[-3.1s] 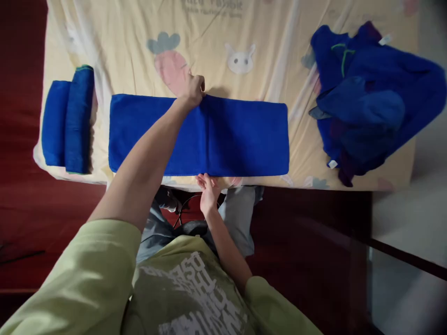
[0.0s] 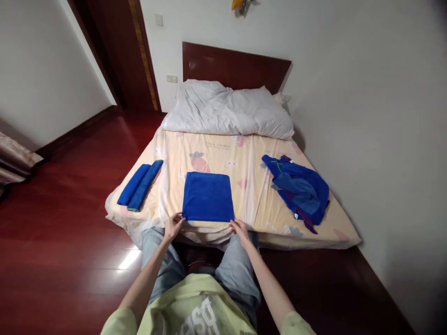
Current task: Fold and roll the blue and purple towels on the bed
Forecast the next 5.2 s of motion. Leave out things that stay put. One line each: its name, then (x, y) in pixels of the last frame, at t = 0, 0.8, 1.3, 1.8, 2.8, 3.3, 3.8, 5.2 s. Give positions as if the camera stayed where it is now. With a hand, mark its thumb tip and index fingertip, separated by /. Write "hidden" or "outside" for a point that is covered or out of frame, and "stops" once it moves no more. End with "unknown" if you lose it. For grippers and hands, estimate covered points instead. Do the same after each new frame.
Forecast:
left hand: (186, 217)/(185, 215) (186, 207)/(184, 208) (196, 173)/(192, 173) (188, 170)/(186, 170) (184, 215)/(182, 218) (182, 214)/(182, 214) (190, 171)/(191, 171) (187, 213)/(184, 211)

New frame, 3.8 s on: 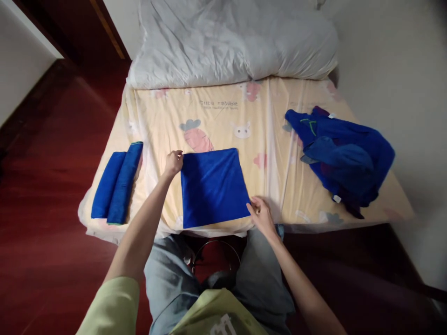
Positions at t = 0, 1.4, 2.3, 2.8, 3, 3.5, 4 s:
left hand: (182, 155)/(184, 153) (188, 219)/(184, 214) (206, 190)/(200, 177) (202, 205)/(199, 190) (201, 207)/(198, 192) (193, 228)/(195, 217) (193, 224)/(194, 217)
right hand: (248, 203)/(249, 197) (256, 211)/(255, 207) (218, 188)/(218, 176) (236, 193)/(237, 179) (238, 195)/(237, 182) (253, 219)/(246, 215) (251, 214)/(243, 209)

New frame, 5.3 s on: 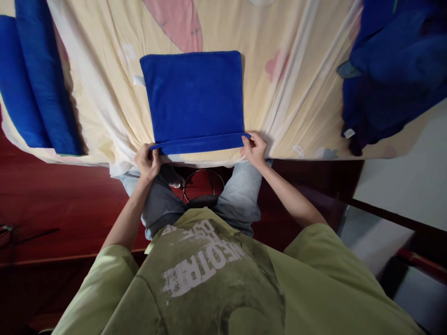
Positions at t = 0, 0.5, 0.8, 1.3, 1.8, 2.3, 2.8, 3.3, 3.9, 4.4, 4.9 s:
bright royal-blue towel: (196, 104) (195, 104) (195, 104) (194, 104) (194, 103) (194, 103) (194, 103) (195, 106) (196, 115) stops
left hand: (155, 148)/(157, 147) (155, 142)/(154, 142) (157, 141)/(154, 142) (157, 141)/(154, 140) (158, 144)/(157, 143) (167, 153)/(172, 142) (169, 154)/(170, 142) (158, 146)/(157, 140) (156, 143)/(151, 141) (157, 143)/(153, 142) (159, 143)/(150, 139)
right hand: (243, 136)/(242, 137) (243, 132)/(242, 136) (243, 131)/(241, 135) (241, 131)/(241, 134) (241, 137)/(240, 137) (236, 142)/(227, 137) (238, 144)/(228, 134) (241, 138)/(235, 134) (240, 136)/(240, 139) (240, 135)/(240, 135) (242, 136)/(242, 128)

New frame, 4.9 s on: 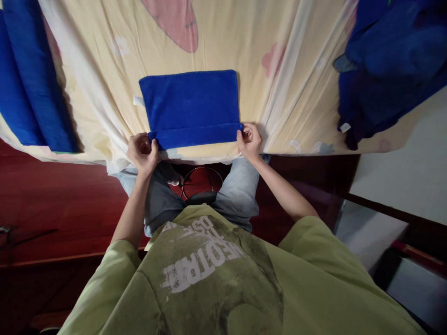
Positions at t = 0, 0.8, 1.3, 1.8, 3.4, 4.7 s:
bright royal-blue towel: (192, 110) (191, 110) (195, 117) (195, 125) (194, 125) (197, 136)
left hand: (156, 139)/(146, 135) (170, 152)/(163, 136) (154, 142)/(151, 135) (154, 142)/(145, 133) (159, 143)/(153, 132) (153, 140)/(148, 137)
right hand: (239, 131)/(239, 123) (230, 141)/(227, 133) (238, 133)/(237, 128) (237, 132)/(235, 124) (238, 133)/(235, 128) (236, 134)/(234, 128)

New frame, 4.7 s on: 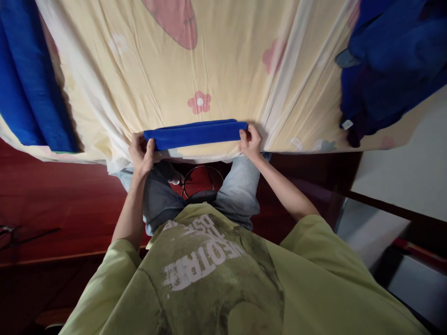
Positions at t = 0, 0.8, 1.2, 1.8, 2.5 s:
bright royal-blue towel: (196, 135) (194, 139) (184, 147) (57, 134) (11, 109)
left hand: (152, 140)/(147, 136) (157, 142)/(154, 138) (160, 150)/(165, 137) (115, 170)/(121, 157) (88, 154)/(85, 137)
right hand: (236, 132)/(234, 126) (236, 133)/(232, 127) (230, 140)/(226, 131) (133, 55)/(129, 61) (40, 40)/(50, 47)

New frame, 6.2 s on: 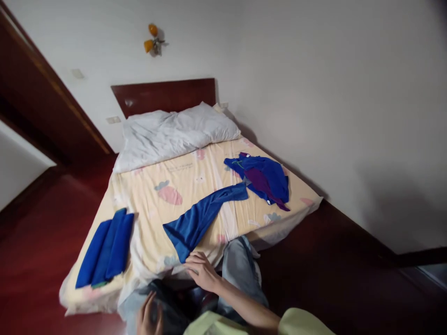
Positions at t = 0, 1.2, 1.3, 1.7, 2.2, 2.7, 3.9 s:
muted steel-blue towel: (199, 217) (157, 281) (154, 285) (153, 308) (138, 330) outside (170, 268)
right hand: (186, 270)/(180, 265) (207, 269)/(193, 274) (211, 265)/(197, 267) (233, 245)/(224, 240) (249, 241)/(243, 235) (252, 247)/(251, 244) unknown

